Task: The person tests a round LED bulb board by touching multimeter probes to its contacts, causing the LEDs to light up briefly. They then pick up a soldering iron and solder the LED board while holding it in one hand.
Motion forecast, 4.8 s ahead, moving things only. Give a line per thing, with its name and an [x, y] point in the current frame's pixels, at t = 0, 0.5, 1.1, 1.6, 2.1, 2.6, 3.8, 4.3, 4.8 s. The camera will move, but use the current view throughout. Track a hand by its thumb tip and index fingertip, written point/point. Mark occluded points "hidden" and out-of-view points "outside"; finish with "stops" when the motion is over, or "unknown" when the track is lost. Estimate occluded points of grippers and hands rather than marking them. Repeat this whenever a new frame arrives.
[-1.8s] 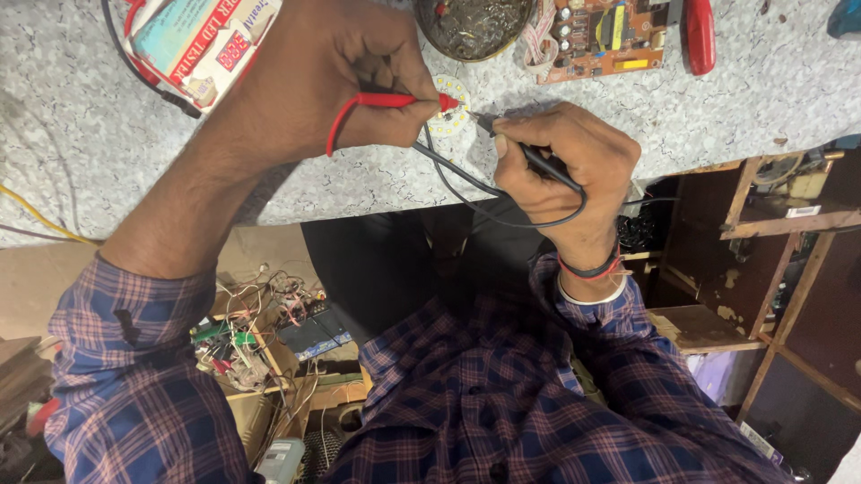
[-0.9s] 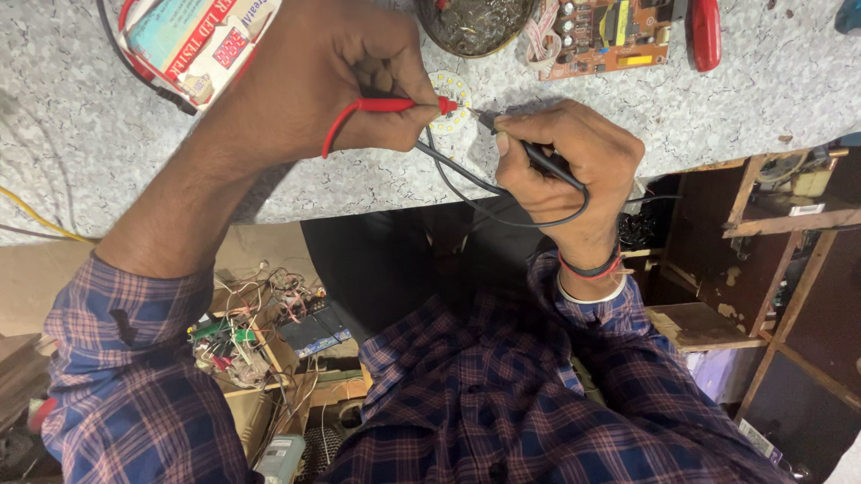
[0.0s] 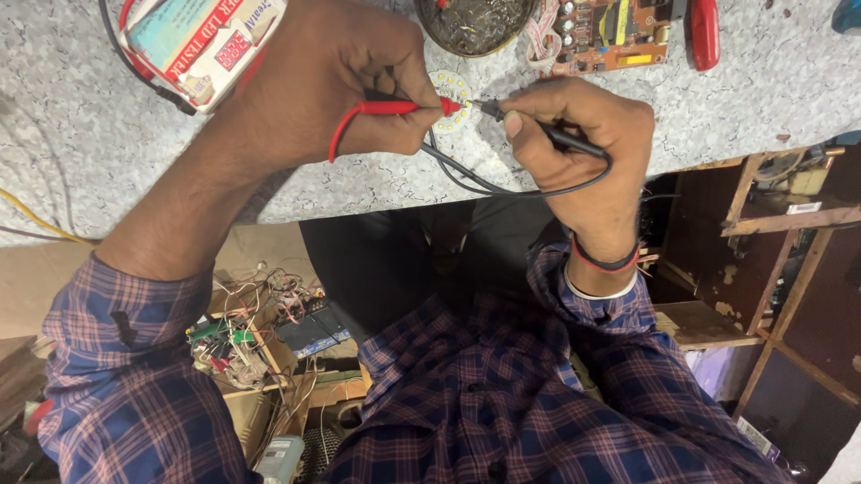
red test probe: [408, 108] [403, 112] [407, 110] [407, 115] [410, 111] [407, 105] [405, 105] outside [352, 11]
black test probe: [545, 130] [551, 134] [534, 150] [539, 147] [540, 143] [538, 143] [528, 149] [517, 113] [576, 41]
left hand: [436, 135]/[416, 116] [428, 153]/[407, 131] [438, 141]/[406, 127] [433, 140]/[414, 123] [439, 138]/[420, 126] [435, 136]/[416, 128] [437, 132]/[416, 116] [375, 22]/outside [280, 26]/outside
right hand: [507, 115]/[513, 116] [511, 122]/[515, 121] [503, 136]/[509, 127] [505, 129]/[515, 127] [509, 127]/[516, 126] [510, 128]/[515, 127] [501, 132]/[506, 124] [490, 94]/[488, 82] outside

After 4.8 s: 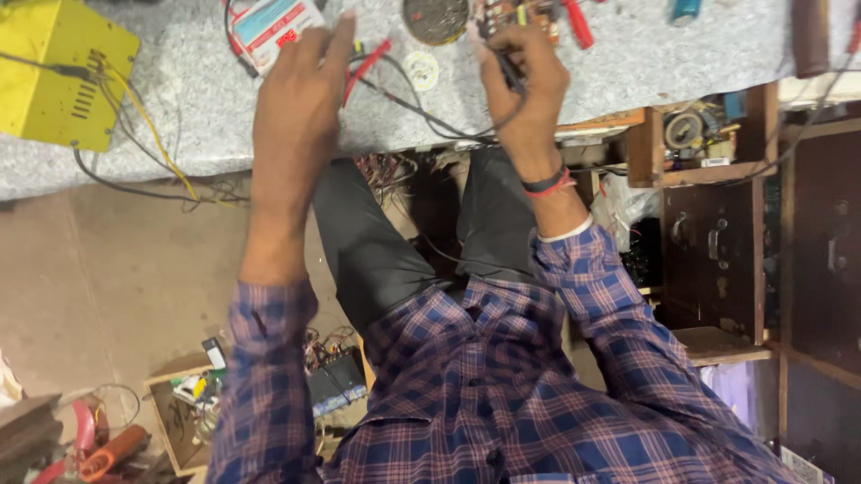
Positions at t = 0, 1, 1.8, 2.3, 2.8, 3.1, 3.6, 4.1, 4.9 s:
round white LED board: [420, 71] [420, 71] [420, 71] [420, 71] [424, 77] [426, 80] [455, 62] [462, 66] [461, 70]
red test probe: [369, 62] [332, 135] stops
black test probe: [509, 67] [438, 133] stops
left hand: [324, 81]/[343, 28] [212, 105]/[267, 83] [376, 62]/[364, 52] [376, 125]/[364, 106] [462, 89]/[434, 40] [425, 95]/[402, 53] [455, 61]/[455, 49] [465, 70]/[466, 61] [469, 83]/[465, 70]
right hand: [477, 36]/[490, 23] [794, 123]/[789, 119] [820, 125]/[812, 141] [461, 103]/[461, 78] [453, 101]/[440, 69] [440, 109]/[435, 65] [480, 89]/[476, 47] [498, 96]/[490, 77] [487, 85]/[490, 64]

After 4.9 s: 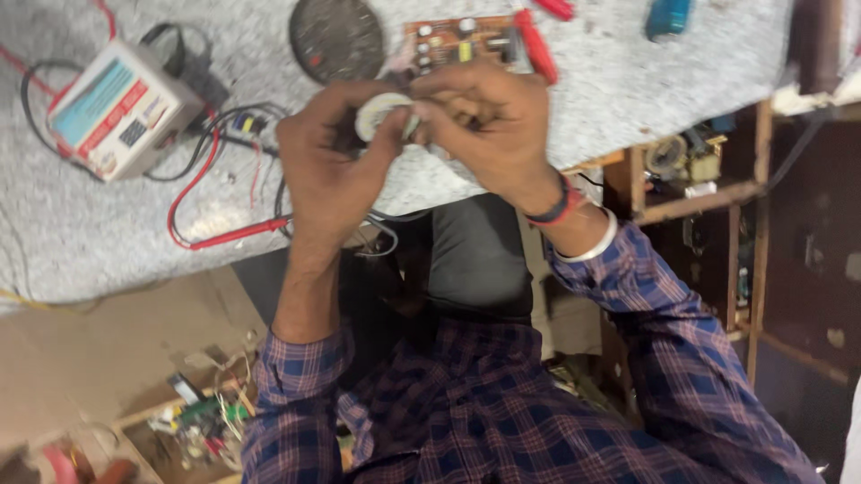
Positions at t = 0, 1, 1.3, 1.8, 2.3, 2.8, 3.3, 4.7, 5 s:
round white LED board: [386, 117] [371, 88] [360, 91] [369, 100] [369, 107] [345, 104] [332, 87] [309, 65] [329, 70]
red-handled screwdriver: [534, 44] [523, 5] outside [433, 89] [423, 93] [401, 91] [384, 64] hidden outside
left hand: [402, 113]/[395, 95] [383, 72]/[374, 61] [374, 72]/[372, 58] [386, 93]/[393, 60] [409, 106]/[402, 84] [378, 93]/[377, 94] [364, 80]/[364, 69] [345, 57]/[320, 30] [363, 70]/[337, 42]
right hand: [425, 110]/[425, 85] [531, 35]/[537, 5] [579, 30]/[578, 9] [451, 90]/[444, 72] [446, 95]/[447, 85] [417, 93]/[406, 73] [405, 73]/[397, 52] unknown

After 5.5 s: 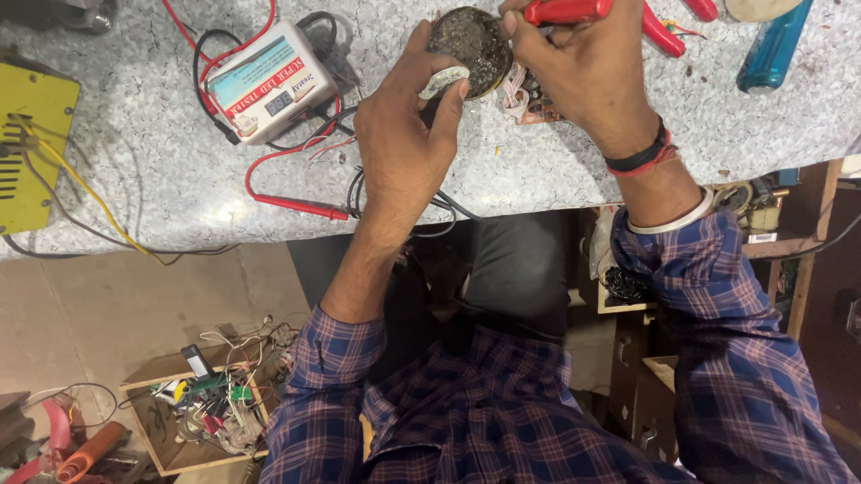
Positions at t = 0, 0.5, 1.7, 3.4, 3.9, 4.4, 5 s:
round white LED board: [444, 82] [435, 78] [428, 118] [491, 133] [477, 126] stops
red-handled screwdriver: [562, 11] [523, 6] [577, 130] [651, 49] stops
red and black soldering iron: hidden hidden hidden hidden hidden outside [586, 27]
left hand: [463, 85]/[451, 61] [455, 78]/[442, 55] [455, 154]/[470, 84] [446, 147]/[464, 86] [439, 122]/[412, 47] [428, 114]/[405, 103] [382, 197]/[368, 195]
right hand: [513, 22]/[518, 23] outside [554, 136]/[539, 131] unknown

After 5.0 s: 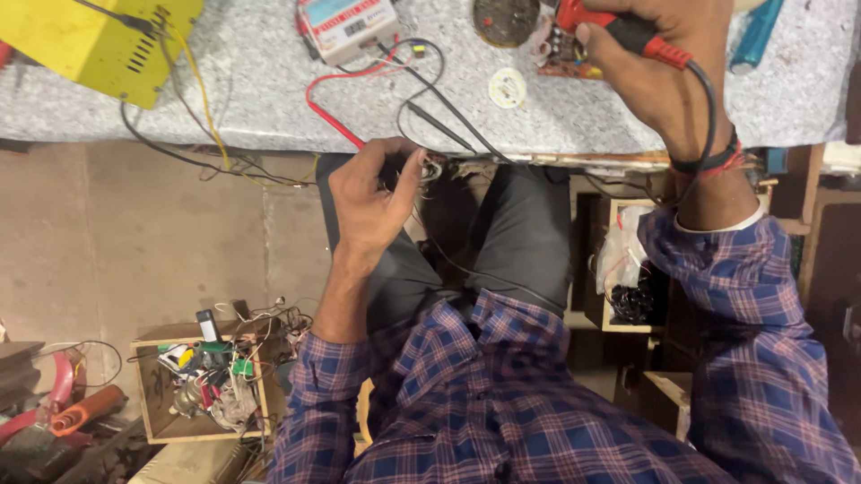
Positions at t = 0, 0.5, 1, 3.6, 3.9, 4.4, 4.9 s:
red and black soldering iron: [599, 21] [682, 24] [738, 105] outside [829, 257] [728, 126] [614, 130]
small solder wire spool: hidden hidden hidden hidden [620, 137] [551, 128] [556, 160]
right hand: [595, 37]/[598, 16] [700, 11]/[683, 10] [794, 85]/[761, 87] outside outside/[850, 255] [750, 173]/[739, 126] [571, 159]/[608, 155]

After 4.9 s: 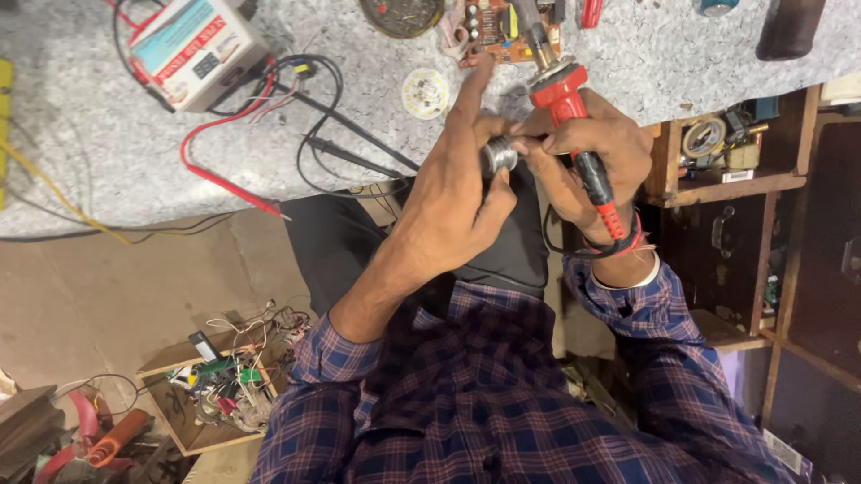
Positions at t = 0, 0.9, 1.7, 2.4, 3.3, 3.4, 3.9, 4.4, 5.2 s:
red and black soldering iron: [565, 102] [648, 130] [591, 140] [580, 156] [556, 184] [555, 184] [572, 180] stops
small solder wire spool: [499, 156] [378, 157] hidden hidden hidden hidden hidden hidden hidden
left hand: [499, 173]/[487, 86] [407, 129]/[393, 125] [422, 131]/[413, 123] [422, 131]/[411, 128] [426, 129]/[413, 128] [427, 130]/[414, 129] [427, 131]/[416, 130] [429, 130]/[418, 127] [429, 129]/[420, 121]
right hand: [520, 142]/[561, 135] [686, 135]/[671, 121] [617, 134]/[605, 134] [585, 166]/[595, 149] [548, 210]/[552, 185] [547, 208]/[553, 185] [568, 204]/[577, 179] [550, 199]/[563, 179] [554, 202]/[566, 180]

